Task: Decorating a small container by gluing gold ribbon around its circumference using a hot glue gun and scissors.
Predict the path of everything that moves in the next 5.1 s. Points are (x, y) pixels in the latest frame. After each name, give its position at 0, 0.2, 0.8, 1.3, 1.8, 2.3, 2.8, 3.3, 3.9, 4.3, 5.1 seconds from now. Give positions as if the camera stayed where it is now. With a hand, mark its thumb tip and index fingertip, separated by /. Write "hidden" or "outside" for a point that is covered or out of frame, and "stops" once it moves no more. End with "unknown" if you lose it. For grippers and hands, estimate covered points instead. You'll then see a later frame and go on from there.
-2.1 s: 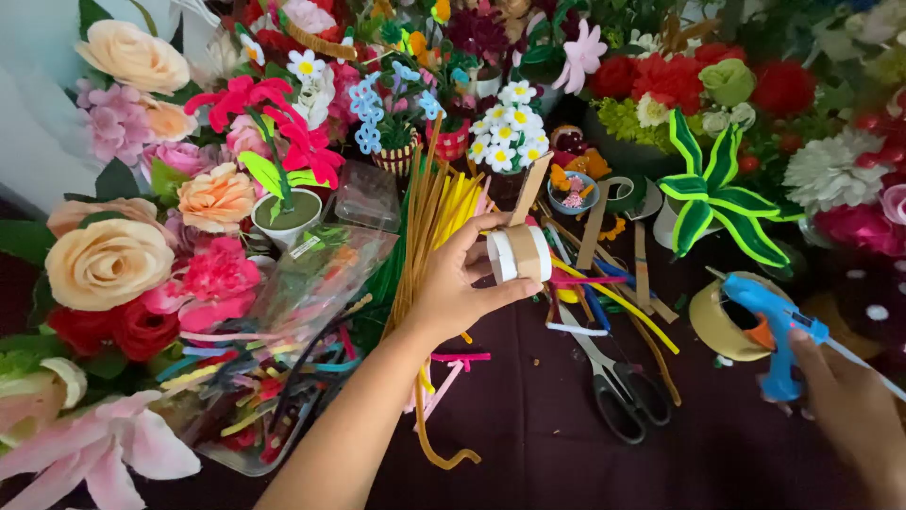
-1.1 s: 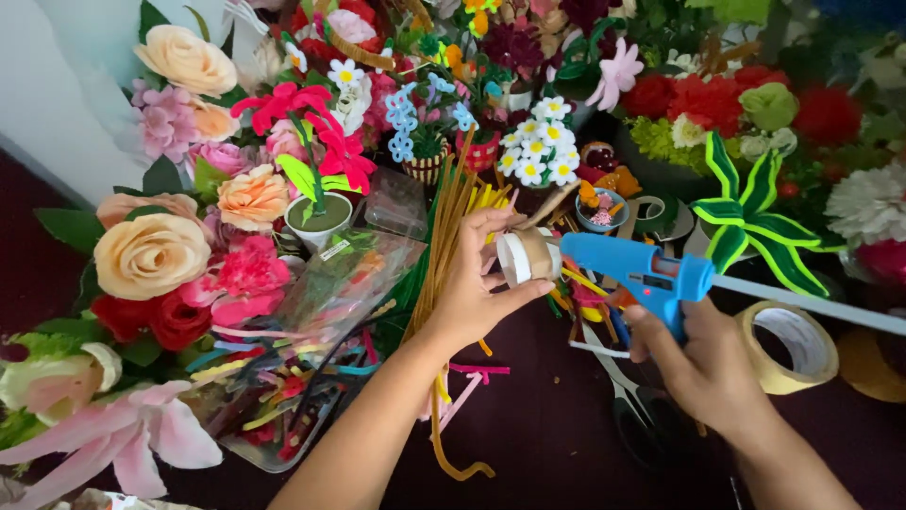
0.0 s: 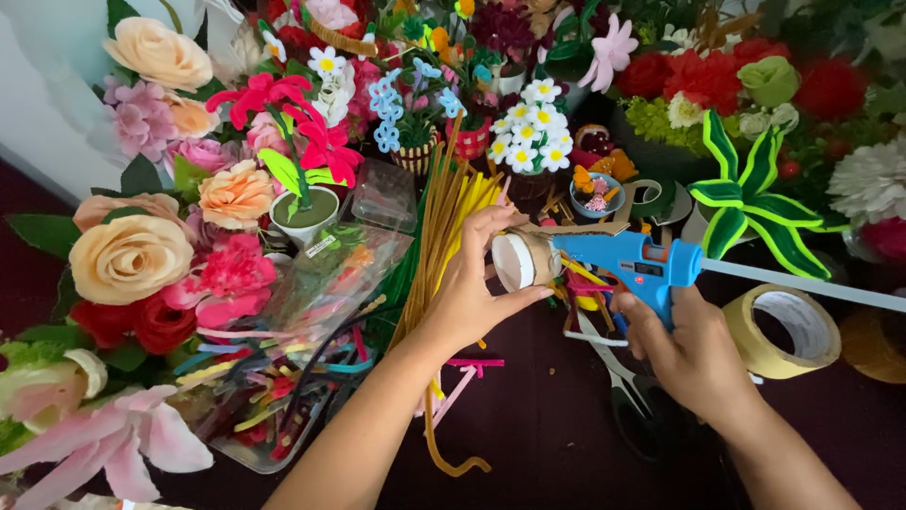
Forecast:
blue hot glue gun: (637, 264) (638, 263) (644, 265) (651, 266) (651, 271) (648, 273) (646, 274) (647, 275) (695, 256) (709, 244) (696, 247)
gold ribbon strip: (542, 234) (544, 234) (545, 236) (542, 232) (538, 230) (537, 230) (533, 229) (533, 229) (528, 238) (530, 241) (518, 240)
left hand: (547, 293)/(511, 215) (549, 294)/(510, 215) (550, 295)/(512, 212) (546, 292)/(507, 209) (545, 290)/(503, 202) (542, 285)/(507, 197) (541, 284)/(519, 206) (538, 292)/(529, 223) (538, 288)/(521, 217) (540, 285)/(527, 225) (529, 270)/(520, 218)
right hand: (628, 304)/(634, 293) (630, 302)/(636, 293) (634, 304)/(649, 325) (644, 305)/(642, 322) (638, 308)/(647, 315) (639, 314)/(668, 352) (639, 318)/(648, 326) (642, 320)/(644, 320) (689, 289)/(667, 282) (705, 281)/(681, 268) (692, 284)/(668, 273)

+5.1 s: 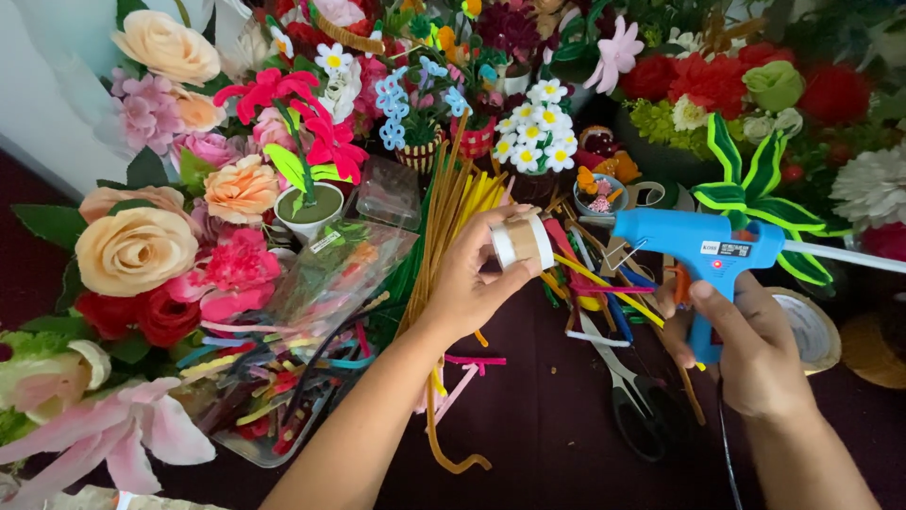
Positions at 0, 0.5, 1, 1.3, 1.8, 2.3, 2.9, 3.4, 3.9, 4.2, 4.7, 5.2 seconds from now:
small white container: (522, 245) (526, 250) (530, 261) (530, 263) (528, 261) (528, 261) (526, 262) (523, 257) (523, 257) (517, 253) stops
blue hot glue gun: (701, 249) (671, 269) (650, 275) (650, 275) (650, 275) (649, 277) (647, 277) (646, 278) stops
gold ribbon strip: (524, 239) (530, 241) (542, 244) (544, 247) (543, 245) (545, 247) (545, 247) (540, 242) (541, 242) (535, 237) stops
left hand: (534, 269)/(526, 217) (545, 276)/(531, 219) (553, 288)/(541, 227) (553, 290)/(544, 229) (551, 289)/(542, 227) (550, 289)/(543, 228) (548, 287)/(541, 225) (539, 286)/(532, 220) (539, 285)/(534, 222) (535, 281)/(527, 217) stops
right hand: (697, 286)/(673, 274) (666, 301)/(648, 302) (640, 310)/(634, 327) (636, 311)/(651, 328) (636, 310)/(653, 345) (635, 314)/(647, 328) (633, 316)/(653, 340) (636, 314)/(622, 318) (630, 317)/(626, 298) (632, 321)/(629, 301) (630, 319)/(632, 316) (631, 317)/(630, 323)

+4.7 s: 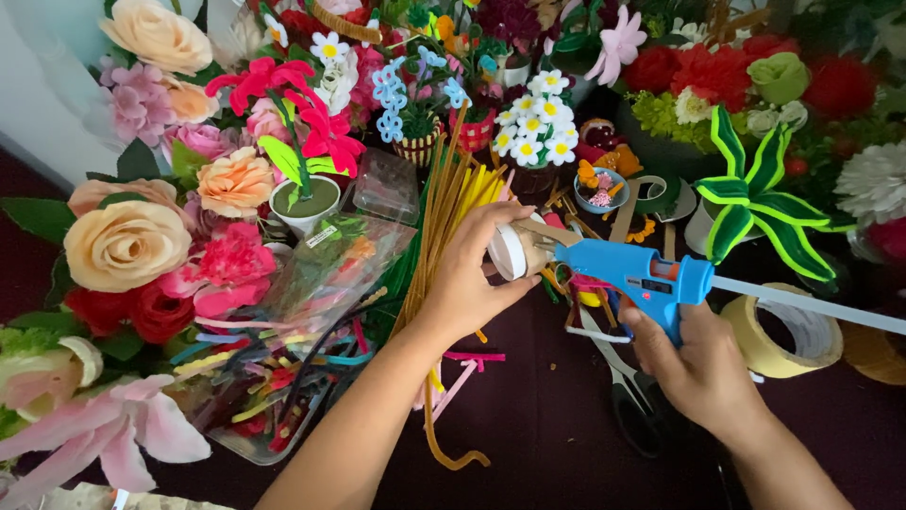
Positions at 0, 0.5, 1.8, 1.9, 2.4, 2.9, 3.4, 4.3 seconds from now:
small white container: (518, 249) (520, 246) (516, 242) (517, 242) (515, 240) (516, 240) (509, 232) (527, 236)
blue hot glue gun: (641, 278) (642, 278) (638, 282) (638, 282) (653, 276) (668, 269) (688, 261) (805, 315)
gold ribbon strip: (537, 235) (532, 233) (524, 232) (525, 232) (524, 228) (525, 234) (513, 227) (532, 237)
left hand: (537, 277)/(528, 211) (539, 276)/(527, 211) (535, 269)/(520, 203) (534, 270)/(521, 204) (537, 272)/(512, 203) (536, 268)/(520, 209) (529, 260)/(512, 208) (545, 266)/(530, 212)
right hand: (632, 316)/(634, 312) (632, 314)/(632, 320) (633, 324)/(644, 283) (634, 323)/(645, 276) (646, 312)/(645, 307) (661, 299)/(642, 315) (687, 296)/(662, 304) (794, 325)/(831, 390)

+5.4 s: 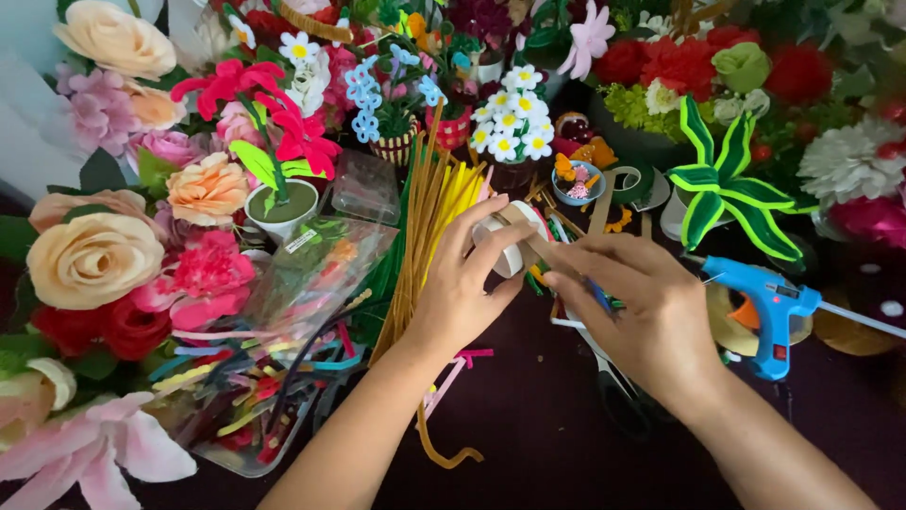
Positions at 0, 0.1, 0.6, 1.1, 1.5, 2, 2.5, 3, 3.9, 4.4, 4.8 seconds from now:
small white container: (511, 237) (507, 236) (500, 233) (495, 235) (497, 232) (506, 235) (513, 241) (520, 242) (551, 284) (543, 265) (539, 260)
gold ribbon strip: (531, 238) (527, 236) (510, 230) (509, 230) (510, 227) (517, 229) (516, 240) (530, 233) (566, 280) (548, 258) (536, 253)
left hand: (522, 265)/(529, 228) (521, 261)/(526, 224) (526, 258)/(493, 194) (521, 255)/(496, 201) (530, 263)/(500, 198) (522, 265)/(508, 200) (531, 266)/(502, 216) (536, 273)/(523, 215) (567, 327)/(556, 245) (559, 304)/(545, 230) (536, 273)/(531, 224)
right hand: (554, 280)/(551, 246) (548, 278)/(547, 247) (526, 261)/(521, 258) (536, 247)/(527, 241) (538, 253)/(523, 240) (548, 252)/(534, 242) (552, 267)/(538, 275) (565, 263)/(539, 265) (583, 244)/(569, 213) (834, 315)/(821, 326) (776, 331)/(763, 357)

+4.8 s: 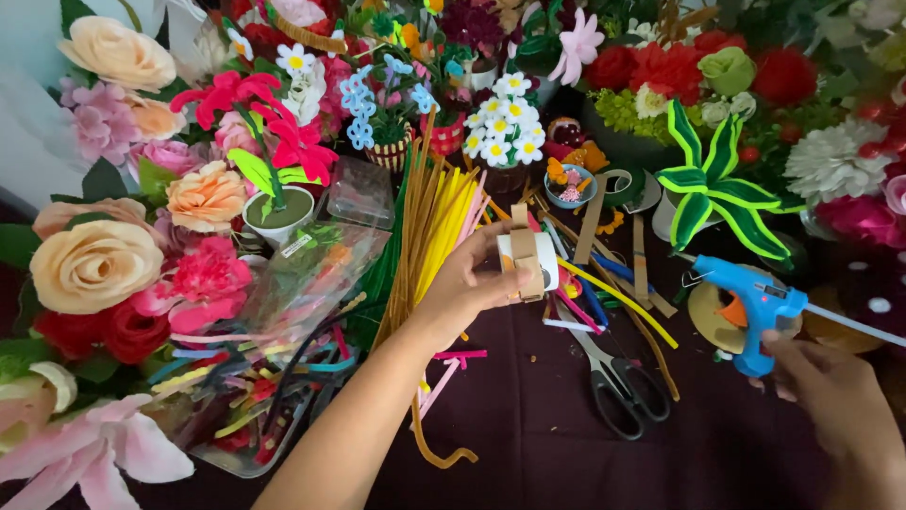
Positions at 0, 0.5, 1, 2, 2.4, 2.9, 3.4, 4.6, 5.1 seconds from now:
small white container: (528, 262) (515, 251) (514, 254) (510, 256) (506, 255) (508, 256) (508, 255) (504, 250) (502, 248)
blue hot glue gun: (755, 296) (758, 304) (648, 284) (615, 260) (622, 269) (617, 261) (625, 269) (621, 285) (625, 291)
gold ribbon strip: (525, 255) (517, 247) (523, 249) (523, 247) (520, 247) (522, 247) (521, 246) (516, 243) (513, 241)
left hand: (524, 275)/(521, 227) (530, 277)/(511, 216) (534, 283)/(513, 218) (532, 286)/(512, 222) (531, 283)/(511, 216) (532, 284)/(515, 219) (531, 283)/(513, 217) (527, 281)/(504, 216) (525, 278)/(499, 214)
right hand: (765, 330)/(754, 356) (769, 346)/(744, 335) (635, 330)/(641, 327) (610, 301)/(613, 278) (619, 309)/(618, 305) (613, 300)/(611, 280) (619, 311)/(625, 278) (617, 327)/(614, 303) (621, 333)/(630, 300)

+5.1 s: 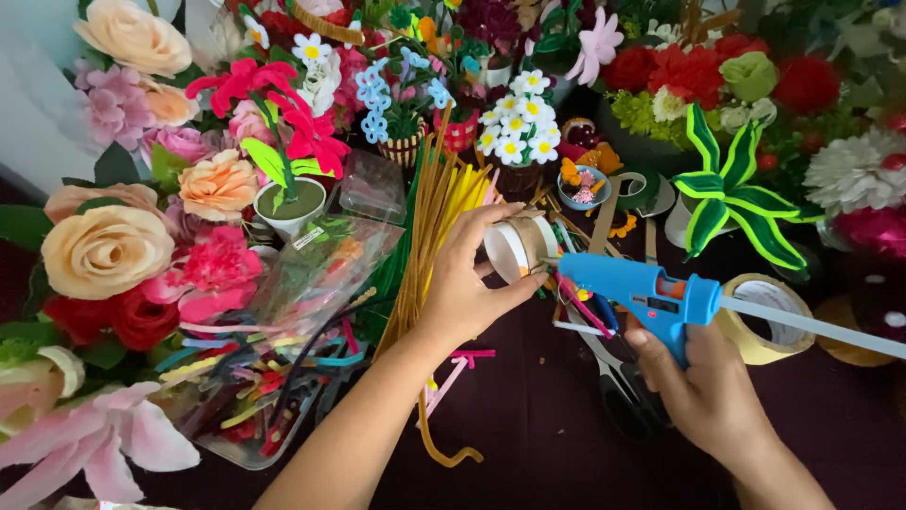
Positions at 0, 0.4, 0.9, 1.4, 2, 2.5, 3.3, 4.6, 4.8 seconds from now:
small white container: (520, 246) (521, 243) (521, 237) (521, 240) (535, 254) (528, 257) (536, 261) (535, 255) (533, 253)
blue hot glue gun: (647, 295) (729, 304) (811, 326) (785, 318) (798, 325) stops
gold ribbon strip: (531, 239) (527, 237) (521, 232) (520, 234) (546, 250) (544, 253) (549, 258) (547, 253) (544, 251)
left hand: (541, 278)/(518, 212) (543, 272)/(522, 211) (537, 265)/(513, 207) (537, 269)/(513, 208) (559, 287)/(542, 223) (557, 281)/(536, 220) (563, 304)/(547, 223) (550, 299)/(540, 216) (553, 295)/(536, 213)
right hand: (636, 337)/(646, 304) (729, 338)/(685, 315) (822, 343)/(784, 386) (799, 327)/(813, 384) (616, 264)/(593, 230) (569, 251)/(552, 227) (599, 254)/(550, 235) (680, 229)/(668, 228) (661, 266)/(645, 260)

